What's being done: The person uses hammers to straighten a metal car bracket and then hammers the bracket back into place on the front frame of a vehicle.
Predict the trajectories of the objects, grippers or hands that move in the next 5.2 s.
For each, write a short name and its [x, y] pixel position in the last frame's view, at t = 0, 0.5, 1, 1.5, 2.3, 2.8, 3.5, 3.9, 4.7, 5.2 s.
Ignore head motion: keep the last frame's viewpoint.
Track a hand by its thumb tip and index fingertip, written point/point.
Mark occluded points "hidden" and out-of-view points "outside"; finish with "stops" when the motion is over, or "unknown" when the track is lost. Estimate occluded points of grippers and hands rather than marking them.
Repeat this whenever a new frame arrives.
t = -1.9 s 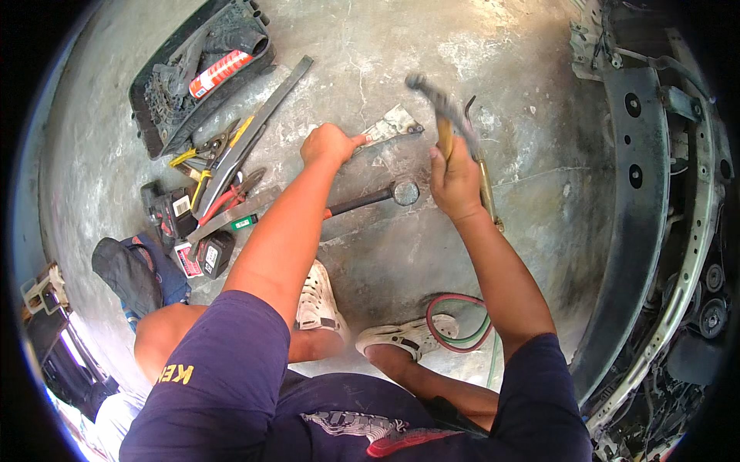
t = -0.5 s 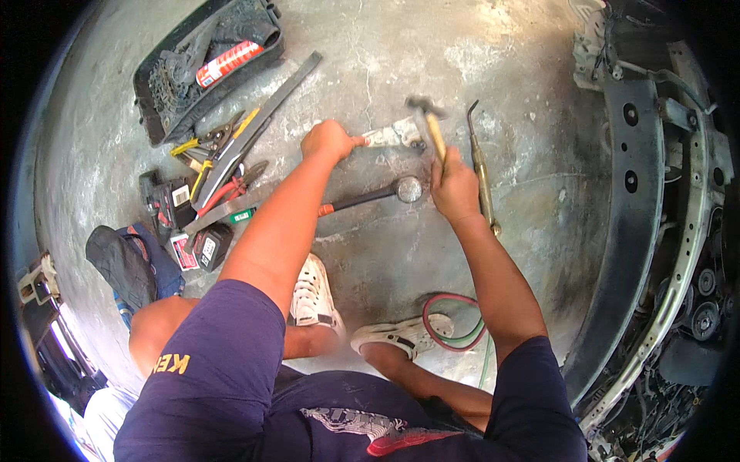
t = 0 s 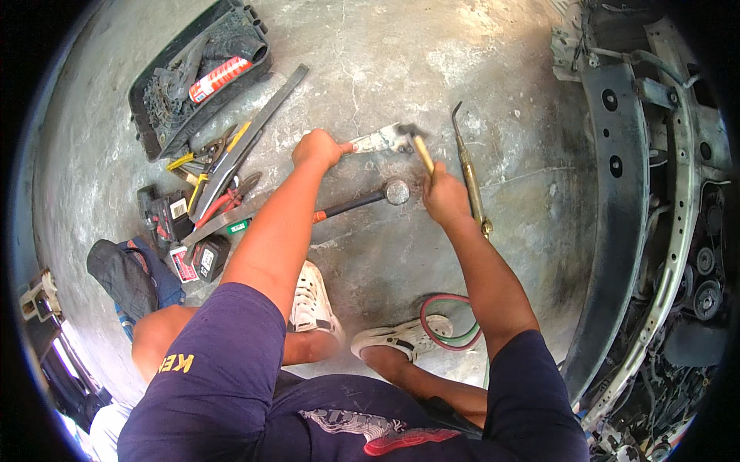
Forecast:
wooden-handled body hammer: [423, 154] [424, 156] [436, 241] [436, 236] [381, 264] [380, 271] [390, 271] [397, 273] [404, 269] [395, 253]
white sheet-metal bracket: [380, 140] [377, 137] [375, 135] [397, 101] hidden hidden hidden hidden hidden hidden
left hand: [355, 148]/[326, 152] [354, 149]/[326, 152] [346, 148]/[341, 124] [363, 123]/[360, 139] unknown
right hand: [426, 175]/[436, 174] [426, 178]/[435, 179] [432, 262]/[439, 266] [436, 258]/[440, 254] [402, 310]/[395, 295] [406, 311]/[395, 293] [415, 311]/[400, 289] [414, 312]/[407, 298] [417, 314]/[409, 298] [415, 291]/[406, 277]

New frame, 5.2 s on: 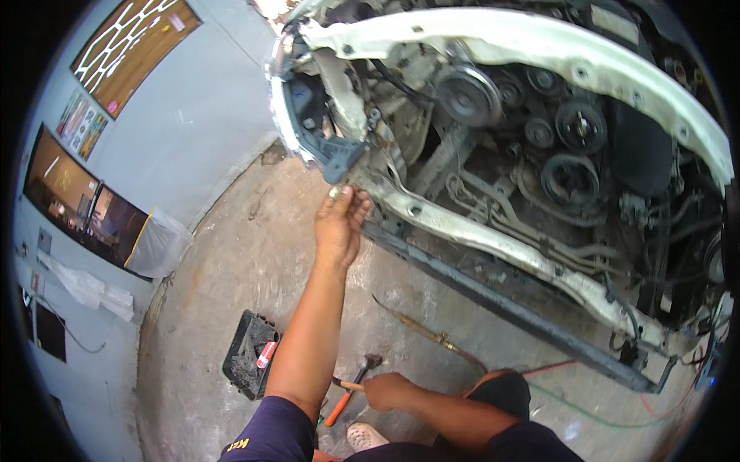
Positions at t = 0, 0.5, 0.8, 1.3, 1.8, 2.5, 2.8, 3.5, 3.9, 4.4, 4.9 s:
wooden-handled body hammer: [353, 386] [360, 382] [363, 381] [363, 373] [403, 292] [383, 192] [377, 192] [374, 186] [376, 191] [384, 192] [416, 200]
white sheet-metal bracket: [339, 189] [354, 177] [349, 178] [347, 181] [339, 184] [348, 177] [344, 178] [352, 172] [346, 176] [351, 177] [354, 195]
left hand: [346, 188]/[351, 187] [364, 181]/[369, 175] [360, 179]/[363, 169] [333, 162]/[354, 164] [328, 164]/[344, 165] [344, 165]/[361, 171] [338, 165]/[354, 177] [340, 175]/[335, 185] [332, 169]/[329, 183] [338, 175]/[339, 188] [348, 187]/[346, 182]
right hand: [377, 398]/[375, 395] [381, 390]/[379, 386] [379, 389]/[381, 383] [383, 382]/[383, 379] [401, 315]/[405, 314] [359, 194]/[363, 187] [350, 188]/[357, 183] [347, 180]/[364, 175] [352, 188]/[368, 179] [355, 192]/[360, 176] [393, 215]/[390, 200]

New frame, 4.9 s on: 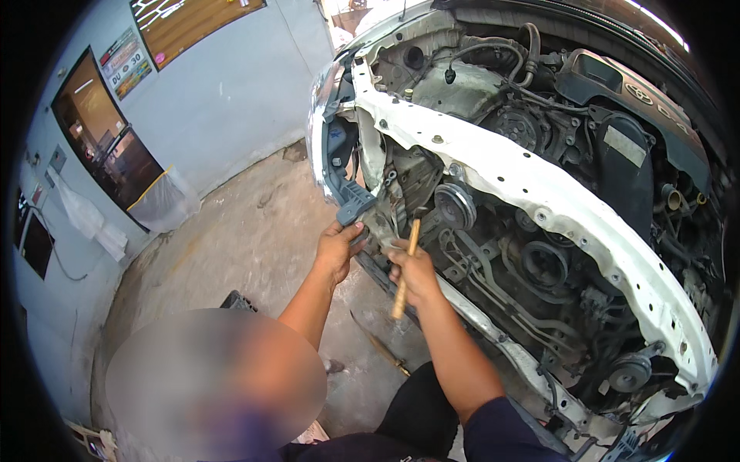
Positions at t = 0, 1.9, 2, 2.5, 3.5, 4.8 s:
wooden-handled body hammer: [412, 248] [453, 275] [441, 275] [440, 284] [437, 317] [424, 267]
white sheet-metal bracket: [363, 236] [333, 305] stops
orange-handled sledge hammer: [327, 372] [314, 387] [298, 383] [356, 386] [359, 287] [352, 267]
left hand: [360, 224]/[360, 219] [334, 393]/[330, 381] [328, 393]/[324, 379] [372, 380]/[364, 380] [376, 220]/[380, 225] [375, 213]/[376, 216]
right hand: [390, 256]/[391, 242] [433, 290]/[435, 278] [427, 288]/[429, 275] [427, 293]/[434, 275] [419, 325]/[438, 312] [415, 275]/[412, 275]

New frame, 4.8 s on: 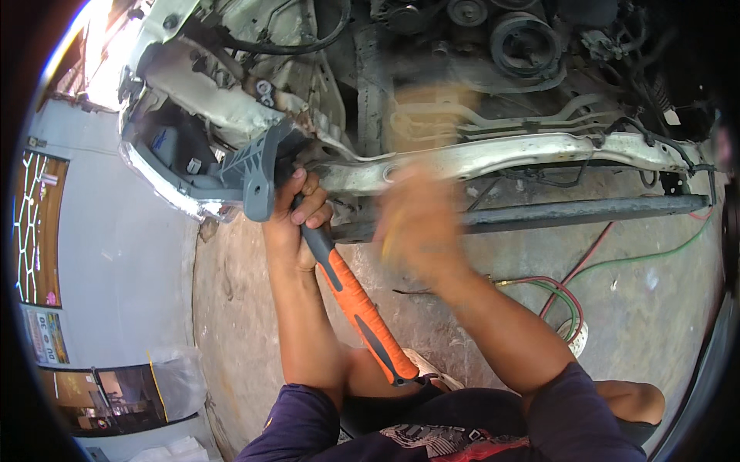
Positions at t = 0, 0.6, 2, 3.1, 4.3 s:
wooden-handled body hammer: [425, 156] [545, 135] [385, 151] [434, 117] [369, 167]
left hand: [290, 175]/[294, 176] [284, 173]/[289, 175] [285, 175]/[288, 170] [290, 176]/[295, 170] [306, 175]/[301, 169]
right hand: [427, 177]/[421, 183] [491, 132]/[473, 145] [385, 191]/[386, 198] [410, 151]/[402, 170] [352, 203]/[359, 208]

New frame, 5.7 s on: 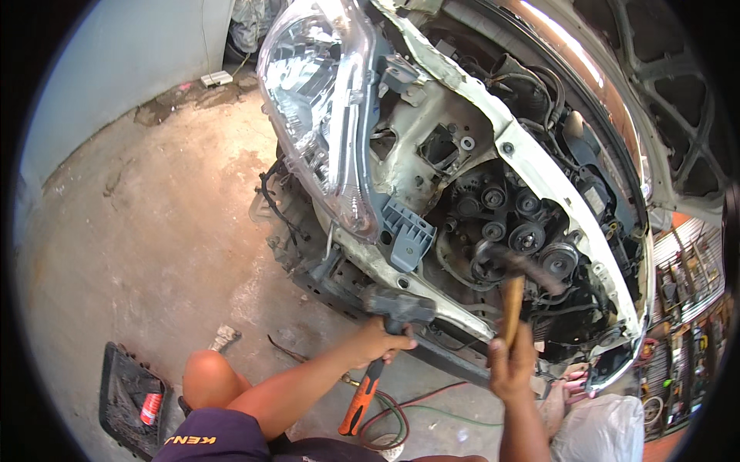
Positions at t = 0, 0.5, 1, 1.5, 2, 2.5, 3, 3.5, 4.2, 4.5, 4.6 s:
wooden-handled body hammer: [511, 310] [523, 264] [529, 310] [515, 369] [505, 351] [511, 265] [524, 235] [549, 342] [609, 349] [618, 266] [614, 354]
orange-handled sledge hammer: [373, 372] [429, 372] [413, 372] [467, 365] [482, 346] [474, 277] [490, 279] [496, 286] [494, 291] [495, 296] [499, 295]
left hand: [414, 344]/[408, 337] [477, 341]/[473, 333] [461, 367]/[455, 354] [490, 298]/[488, 302] [500, 319]/[491, 313] [494, 251]/[479, 235] [509, 248]/[498, 237] [519, 252]/[508, 237] [513, 256]/[506, 261] [519, 262]/[510, 265] [520, 261]/[511, 265]
right hand: [496, 340]/[501, 326] [492, 271]/[502, 247] [517, 331]/[523, 321] [493, 401]/[497, 386] [487, 385]/[499, 374] [503, 286]/[509, 279] [504, 255]/[513, 262] [500, 289]/[511, 265] [522, 259]/[529, 263] [528, 240]/[542, 235] [523, 258]/[537, 249]

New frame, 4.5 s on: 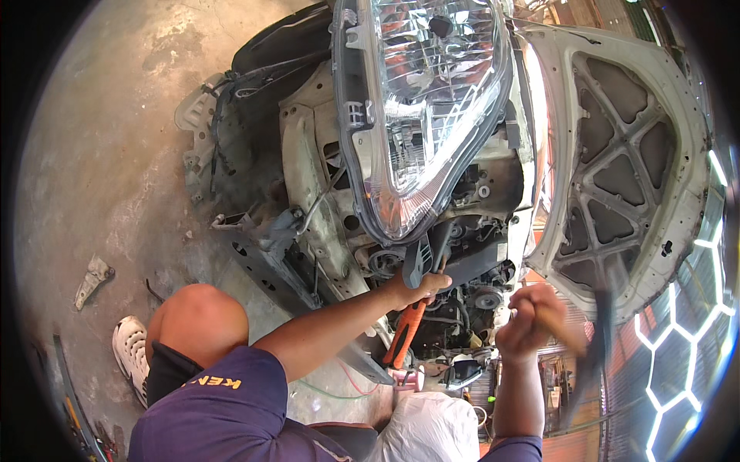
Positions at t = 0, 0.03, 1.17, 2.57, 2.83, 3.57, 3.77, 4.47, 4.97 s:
wooden-handled body hammer: [563, 331] [558, 375] [511, 282] [502, 260] [491, 253] [538, 321] [501, 264] [485, 265] [533, 315]
left hand: [448, 282]/[437, 280] [449, 281]/[438, 280] [452, 273]/[443, 265] [443, 278]/[435, 272] [443, 281]/[435, 273] [450, 284]/[443, 270] [440, 281]/[434, 267] [444, 284]/[436, 275] [445, 285]/[436, 276]
right hand: [510, 292]/[515, 290] [511, 306]/[514, 301] [500, 274]/[506, 279] [492, 277]/[497, 280] [491, 276]/[497, 283] [507, 300]/[510, 298] [492, 276]/[498, 284] [479, 279]/[483, 283] [484, 297]/[480, 299]

